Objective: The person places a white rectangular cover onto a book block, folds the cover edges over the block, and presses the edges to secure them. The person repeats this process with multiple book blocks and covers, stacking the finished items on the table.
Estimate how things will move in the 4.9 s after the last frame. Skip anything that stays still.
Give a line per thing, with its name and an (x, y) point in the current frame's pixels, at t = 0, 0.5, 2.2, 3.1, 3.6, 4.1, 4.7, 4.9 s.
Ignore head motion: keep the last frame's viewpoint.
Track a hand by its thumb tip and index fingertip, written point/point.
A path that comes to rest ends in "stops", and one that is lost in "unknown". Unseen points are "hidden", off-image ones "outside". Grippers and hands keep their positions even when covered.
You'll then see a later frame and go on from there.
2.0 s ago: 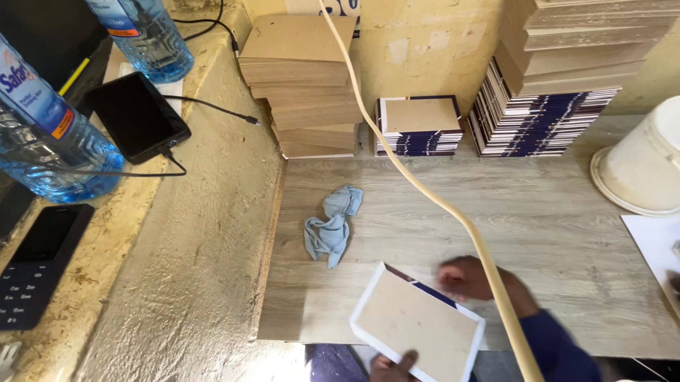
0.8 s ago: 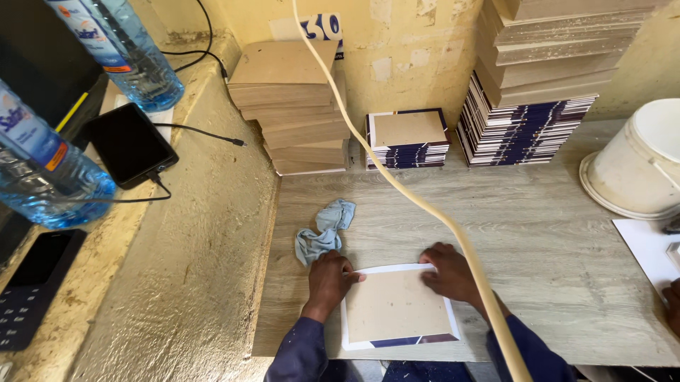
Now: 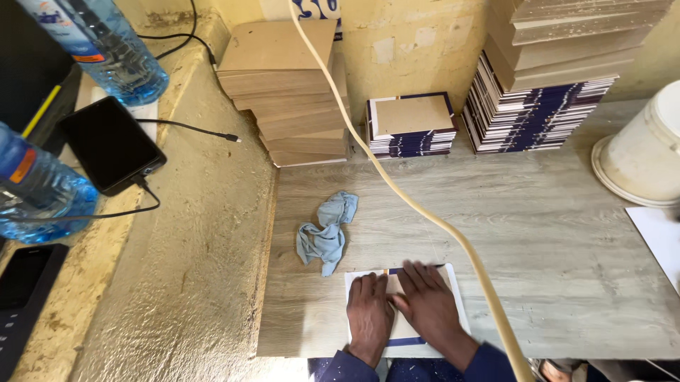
cardboard cover board with navy and white paper wrap: (402, 306) (404, 307) (404, 317) (402, 339) (398, 337) (408, 341) (412, 326) (411, 326)
light blue cloth: (326, 231) (326, 231) (380, 219) (418, 210) stops
left hand: (382, 300)/(386, 284) (385, 303)/(387, 282) (404, 379)/(431, 377) (357, 305)/(362, 299) (355, 303)/(358, 298) (368, 301)/(368, 298) (363, 290)/(374, 282) (367, 293)/(377, 287)
right hand: (391, 304)/(400, 277) (386, 269)/(398, 277) (400, 287)/(412, 289) (423, 296)/(414, 284) (424, 286)/(417, 279) (430, 286)/(426, 284) (445, 271)/(439, 276) (444, 273)/(438, 273)

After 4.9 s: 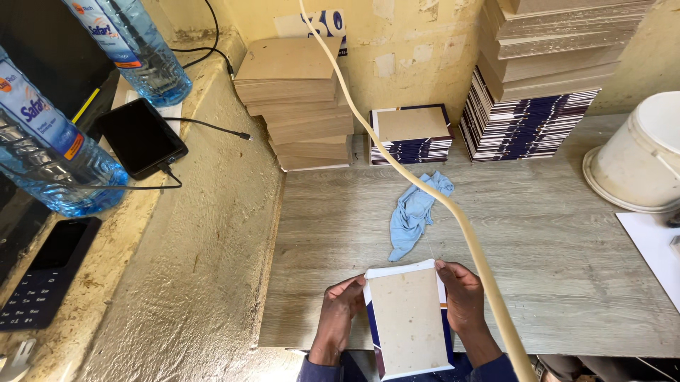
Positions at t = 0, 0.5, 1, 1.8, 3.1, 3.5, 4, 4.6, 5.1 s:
cardboard cover board with navy and white paper wrap: (408, 320) (400, 312) (397, 314) (395, 321) (406, 340) (398, 326) (404, 325) (409, 323) (410, 321)
light blue cloth: (415, 213) (415, 213) (415, 213) (390, 235) (359, 192) stops
left hand: (365, 286)/(376, 281) (363, 265)/(370, 263) (375, 301)/(377, 264) (380, 300)/(378, 279) unknown
right hand: (440, 272)/(435, 272) (416, 261)/(415, 264) (406, 301)/(410, 286) (400, 283)/(400, 287) (411, 302)/(405, 285) (414, 281)/(410, 273) (429, 278)/(422, 281) (439, 274)/(436, 284) (444, 276)/(440, 283)

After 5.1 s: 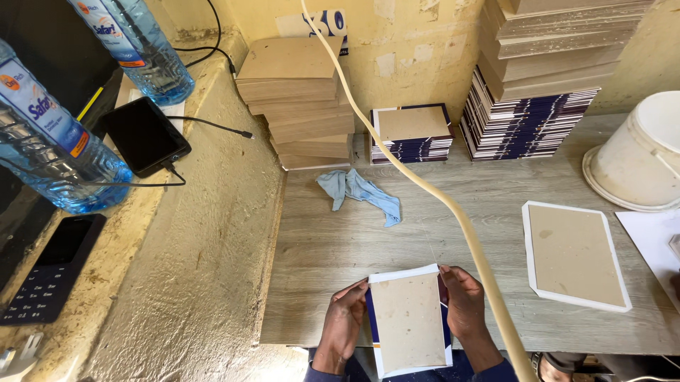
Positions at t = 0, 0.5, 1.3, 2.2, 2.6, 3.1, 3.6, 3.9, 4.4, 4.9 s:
cardboard cover board with navy and white paper wrap: (409, 320) (397, 307) (393, 312) (394, 316) (416, 322) (441, 142) (416, 121) (409, 124) stops
light blue cloth: (359, 192) (359, 192) (355, 192) (350, 213) (344, 216) stops
left hand: (368, 292)/(376, 290) (365, 264)/(368, 262) (383, 290)/(378, 269) (386, 300)/(387, 286) (376, 304)/(379, 293) (355, 298)/(360, 294) (358, 296)/(360, 292) (360, 298)/(363, 293) (502, 321)/(505, 320) (566, 308)/(560, 305)
right hand: (444, 276)/(440, 283) (415, 259)/(410, 257) (381, 238)/(380, 235) (351, 277)/(345, 263) (462, 345)/(457, 371) (452, 172)/(432, 158) (423, 153)/(404, 133) (421, 155)/(397, 138) (501, 242)/(485, 234) (662, 335)/(638, 335)

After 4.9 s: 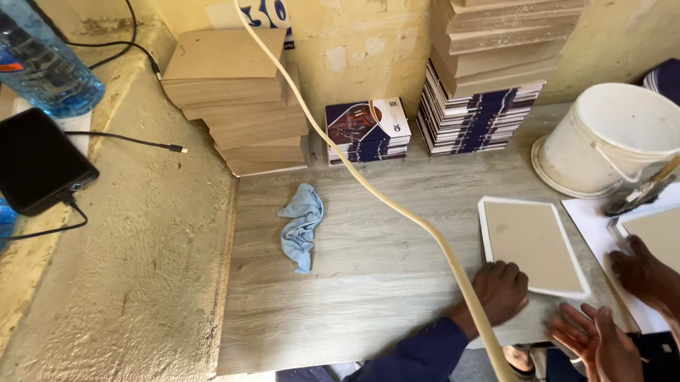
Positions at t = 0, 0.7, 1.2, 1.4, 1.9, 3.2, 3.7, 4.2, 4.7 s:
cardboard cover board with white paper edges: (531, 246) (374, 329) (373, 300) (370, 299) (370, 301) (370, 301) (383, 321) (364, 323) (382, 328)
light blue cloth: (301, 224) (301, 224) (301, 224) (301, 224) (301, 224) (329, 237) (274, 224) stops
left hand: (522, 295)/(517, 293) (333, 330)/(328, 319) (342, 285)/(344, 271) (349, 290)/(342, 268) (353, 293)/(351, 267) (353, 294)/(349, 279) (349, 375)/(344, 371) (349, 353)/(324, 353) (339, 324)/(333, 313)
right hand: (604, 309)/(585, 310) (397, 286)/(407, 298) (357, 282)/(354, 266) (358, 287)/(354, 277) (363, 295)/(373, 272) (357, 267)/(359, 270) (384, 281)/(396, 285) (403, 316)/(400, 282) (406, 298)/(407, 295)

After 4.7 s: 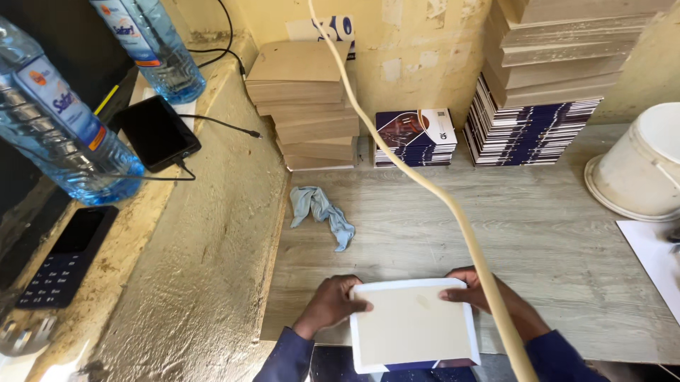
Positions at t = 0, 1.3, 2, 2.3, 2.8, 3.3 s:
cardboard cover board with white paper edges: (412, 325) (395, 311) (396, 309) (396, 310) (390, 311) (390, 311)
light blue cloth: (322, 213) (322, 213) (370, 235) (382, 238) (340, 231) (326, 251)
left hand: (372, 313)/(367, 303) (381, 294)/(380, 275) (382, 295)/(382, 274) (387, 304)/(383, 293) (377, 352)/outside (325, 264)/(336, 258)
right hand: (439, 298)/(439, 297) (391, 294)/(410, 292) (400, 279)/(403, 285) (417, 276)/(414, 281) (362, 277)/(363, 252) (335, 270)/(335, 247)

